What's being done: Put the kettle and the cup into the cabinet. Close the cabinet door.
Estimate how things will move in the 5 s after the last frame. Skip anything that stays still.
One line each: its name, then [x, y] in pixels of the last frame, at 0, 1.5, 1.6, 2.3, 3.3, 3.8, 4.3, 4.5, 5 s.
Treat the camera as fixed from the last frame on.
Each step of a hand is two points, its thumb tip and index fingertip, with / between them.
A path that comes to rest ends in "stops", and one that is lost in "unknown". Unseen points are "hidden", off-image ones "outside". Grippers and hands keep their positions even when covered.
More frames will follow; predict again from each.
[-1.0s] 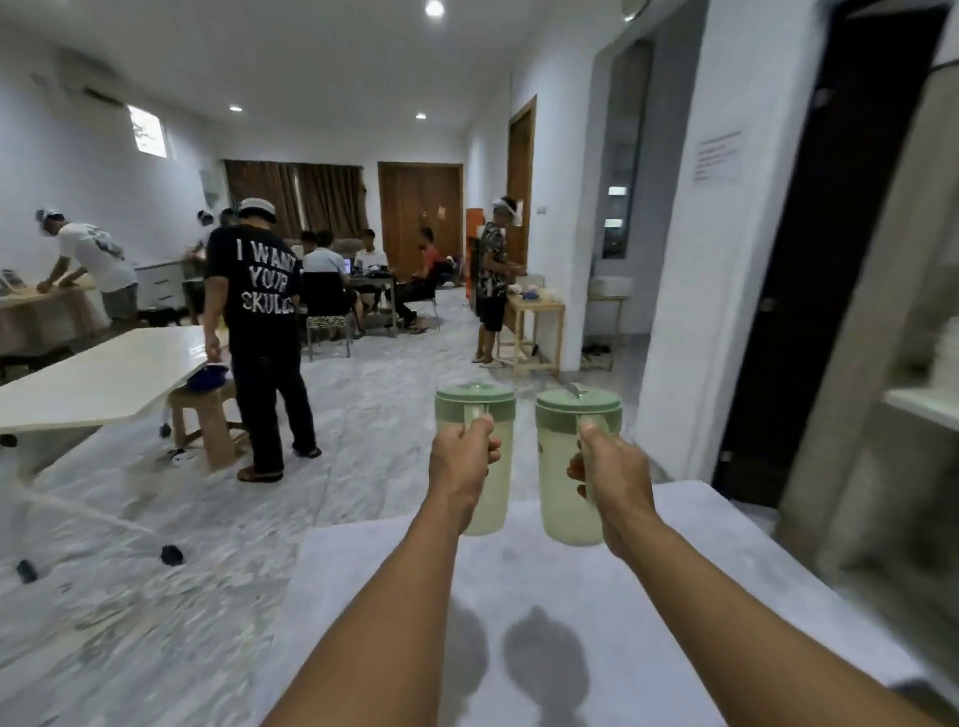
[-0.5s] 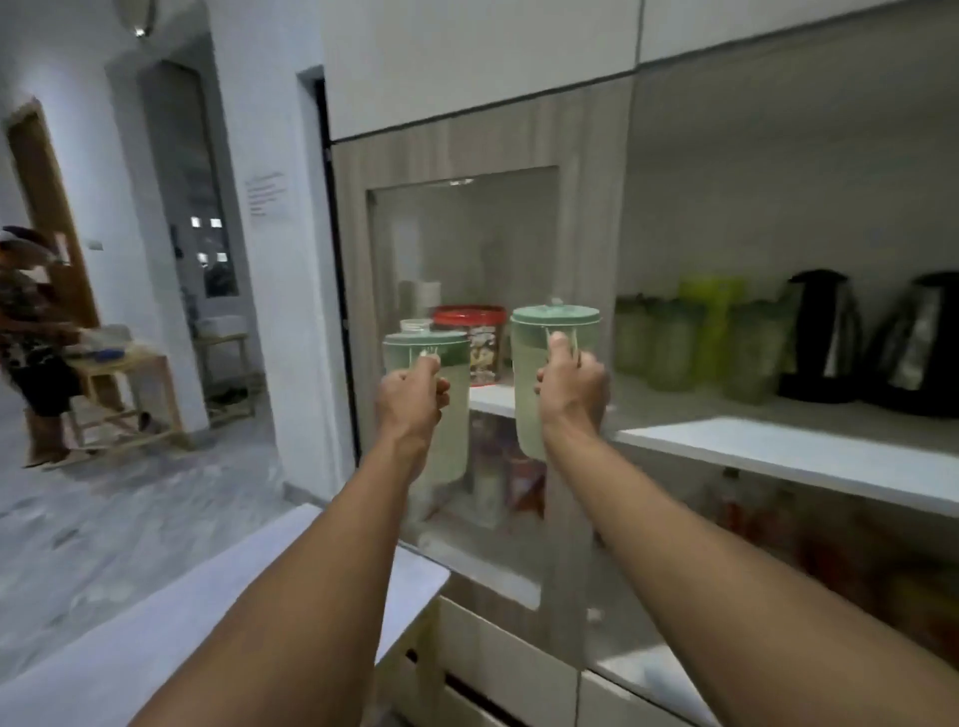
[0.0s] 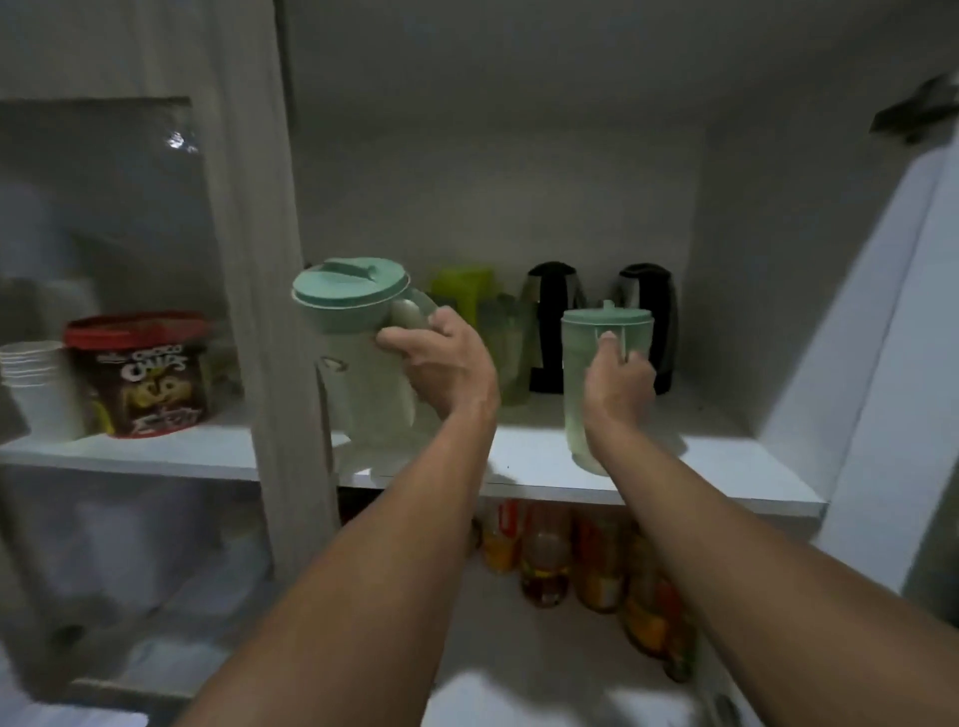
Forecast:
translucent green lidded pitcher: [361, 354] [591, 354] stops
translucent green lidded pitcher: [605, 387] [670, 361] [672, 362] [670, 371] stops
wood-framed glass cabinet door: [911, 435] [911, 435] [911, 435] [911, 435] [911, 435] outside outside outside [698, 475]
left hand: [426, 318]/[407, 327] [574, 311]/[597, 349] [568, 321]/[575, 366] [579, 443]/[585, 480] unknown
right hand: [610, 333]/[597, 358] [672, 325]/[662, 351] [677, 327]/[664, 353] [762, 499]/[787, 520] unknown

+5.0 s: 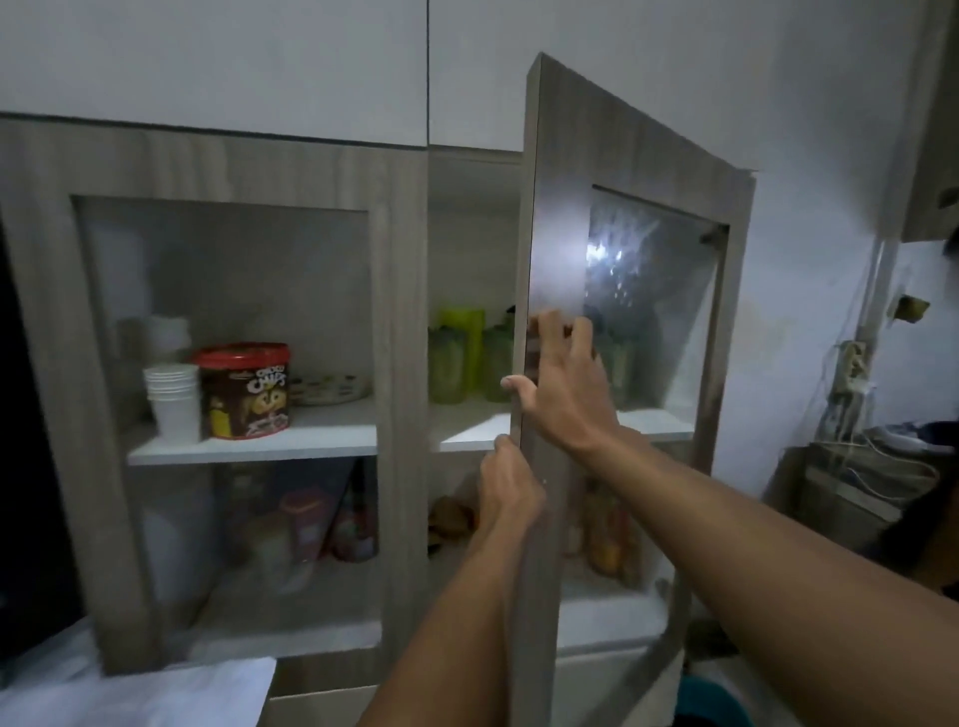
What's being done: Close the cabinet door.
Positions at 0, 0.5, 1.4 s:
wood-framed glass cabinet door: [641, 420] [591, 400] [575, 386]
left hand: [540, 474]/[515, 455] [447, 414]/[439, 416] [445, 399]/[439, 402]
right hand: [502, 375]/[528, 327] [450, 370]/[462, 299] [464, 365]/[448, 309]

